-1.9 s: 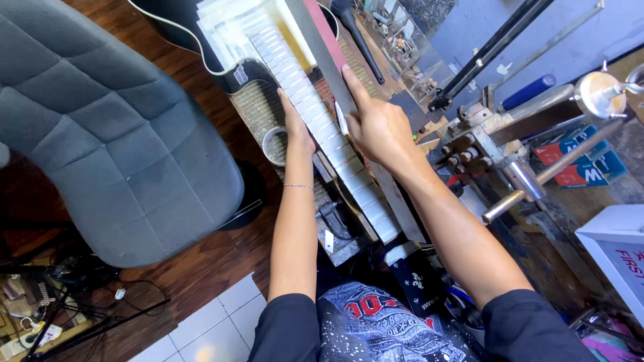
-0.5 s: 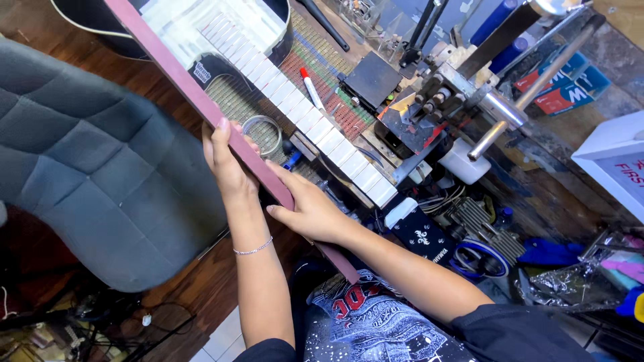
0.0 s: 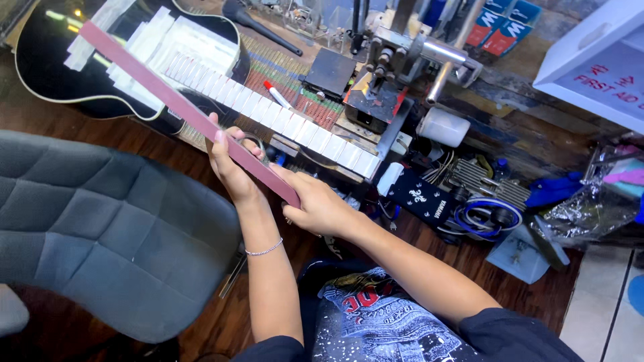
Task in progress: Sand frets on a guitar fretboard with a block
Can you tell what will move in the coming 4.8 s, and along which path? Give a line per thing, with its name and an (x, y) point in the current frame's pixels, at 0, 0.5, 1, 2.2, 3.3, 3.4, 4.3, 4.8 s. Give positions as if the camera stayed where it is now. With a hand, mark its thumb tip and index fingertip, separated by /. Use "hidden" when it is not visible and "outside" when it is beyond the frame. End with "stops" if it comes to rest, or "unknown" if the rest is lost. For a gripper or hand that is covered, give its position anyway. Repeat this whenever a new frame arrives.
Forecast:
silver sanding beam with red sandpaper: (219, 135) (230, 194) (232, 186) (189, 146) (184, 128) (187, 127) (293, 92) (290, 48)
left hand: (220, 134)/(216, 116) (232, 170)/(242, 155) (232, 162)/(238, 157) (199, 135)/(203, 129) (185, 116)/(193, 112) (187, 114)/(195, 111) (292, 87)/(295, 78) (298, 46)/(285, 48)
right hand: (280, 206)/(267, 165) (303, 245)/(291, 203) (293, 227)/(281, 187) (250, 193)/(237, 150) (247, 174)/(236, 134) (251, 173)/(240, 132) (334, 145)/(329, 102) (318, 96)/(318, 64)

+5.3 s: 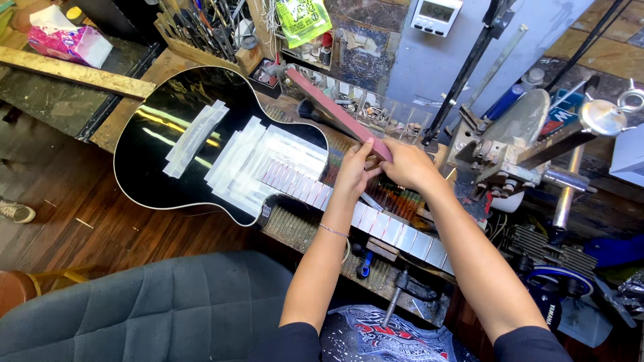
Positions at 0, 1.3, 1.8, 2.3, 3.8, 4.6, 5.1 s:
silver sanding beam with red sandpaper: (372, 144) (365, 133) (365, 125) (309, 48) stops
left hand: (373, 137)/(368, 143) (361, 116)/(342, 140) (360, 129)/(352, 123) (291, 314)/(283, 294) outside outside outside
right hand: (381, 164)/(380, 144) (373, 143)/(377, 124) (362, 145)/(353, 123) (293, 311)/(286, 303) outside outside (98, 90)/(107, 62)

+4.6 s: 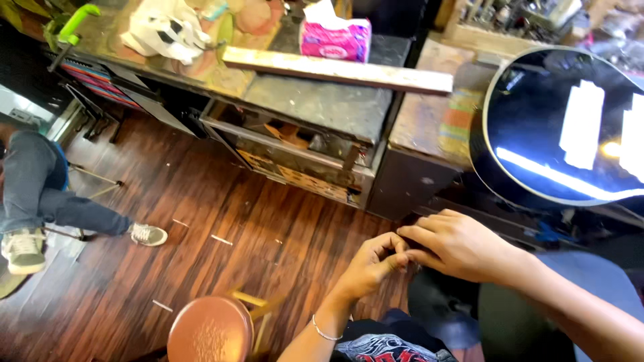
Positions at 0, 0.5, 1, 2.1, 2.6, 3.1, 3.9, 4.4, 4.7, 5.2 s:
long rust-stained sanding beam with red sandpaper: (337, 70) (332, 66) (309, 63) (462, 69) outside outside outside outside outside outside
left hand: (409, 256)/(401, 259) (335, 140)/(342, 146) (287, 84)/(284, 98) (420, 144)/(459, 158) outside outside outside outside outside outside
right hand: (405, 258)/(401, 236) (376, 97)/(382, 67) (348, 106)/(359, 91) (386, 250)/(395, 268) outside outside outside outside outside outside

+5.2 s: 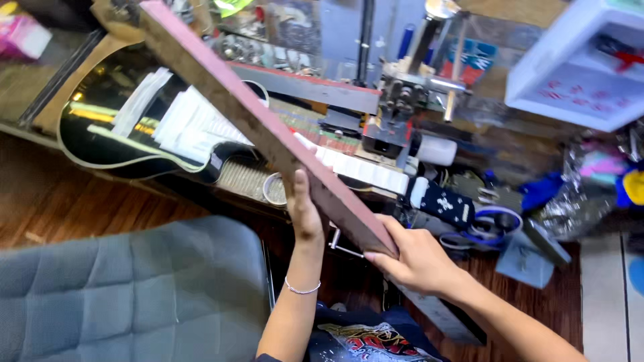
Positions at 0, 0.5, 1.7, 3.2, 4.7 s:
long rust-stained sanding beam with red sandpaper: (317, 181) (336, 138) (341, 165) (339, 170) (337, 164)
left hand: (297, 174)/(294, 150) (308, 163)/(283, 172) (262, 148)/(277, 137) (260, 155)/(287, 138) (260, 152)/(288, 138)
right hand: (370, 257)/(370, 218) (362, 161)/(363, 142) (370, 185)/(371, 171) (346, 177)/(315, 157) (328, 171)/(301, 148)

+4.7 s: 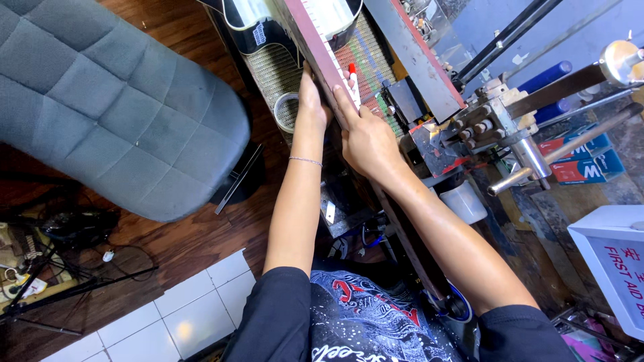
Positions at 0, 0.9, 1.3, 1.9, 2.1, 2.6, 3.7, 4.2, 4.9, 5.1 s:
long rust-stained sanding beam with red sandpaper: (357, 131) (353, 129) (354, 125) (351, 113) (355, 117) (355, 116) (364, 113) (370, 115) (375, 110) (375, 107)
left hand: (306, 59)/(342, 68) (313, 56)/(340, 61) (316, 59)/(343, 64) (314, 62)/(340, 65) (313, 62)/(338, 63) (313, 62)/(338, 67) (305, 59)/(331, 61) (309, 64)/(331, 67) (308, 60)/(325, 65) (308, 62)/(325, 66)
right hand: (345, 130)/(339, 85) (344, 132)/(336, 86) (345, 128)/(337, 84) (341, 118)/(332, 75) (346, 128)/(339, 86) (346, 121)/(339, 79) (358, 124)/(352, 81) (361, 127)/(357, 80) (365, 121)/(364, 74) (362, 117)/(360, 70)

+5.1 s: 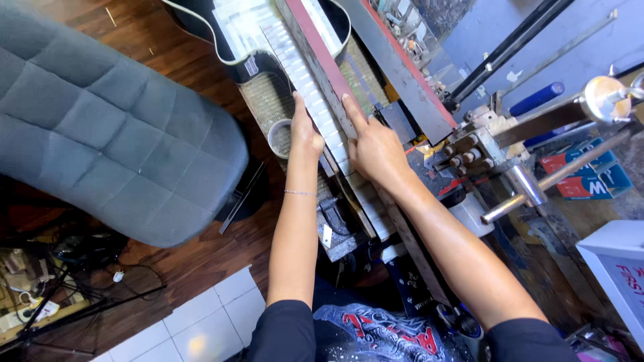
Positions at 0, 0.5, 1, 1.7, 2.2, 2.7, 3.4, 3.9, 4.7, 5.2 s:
long rust-stained sanding beam with red sandpaper: (364, 133) (359, 129) (356, 132) (351, 146) (345, 145) (338, 140) (334, 138) (333, 138) (337, 141) (341, 146)
right hand: (352, 143)/(347, 97) (351, 137)/(343, 91) (346, 139)/(339, 93) (343, 153)/(334, 108) (339, 158)/(330, 112) (337, 158)/(326, 115) (331, 152)/(321, 110) (330, 150)/(319, 109) (336, 160)/(326, 117) (338, 157)/(331, 114)

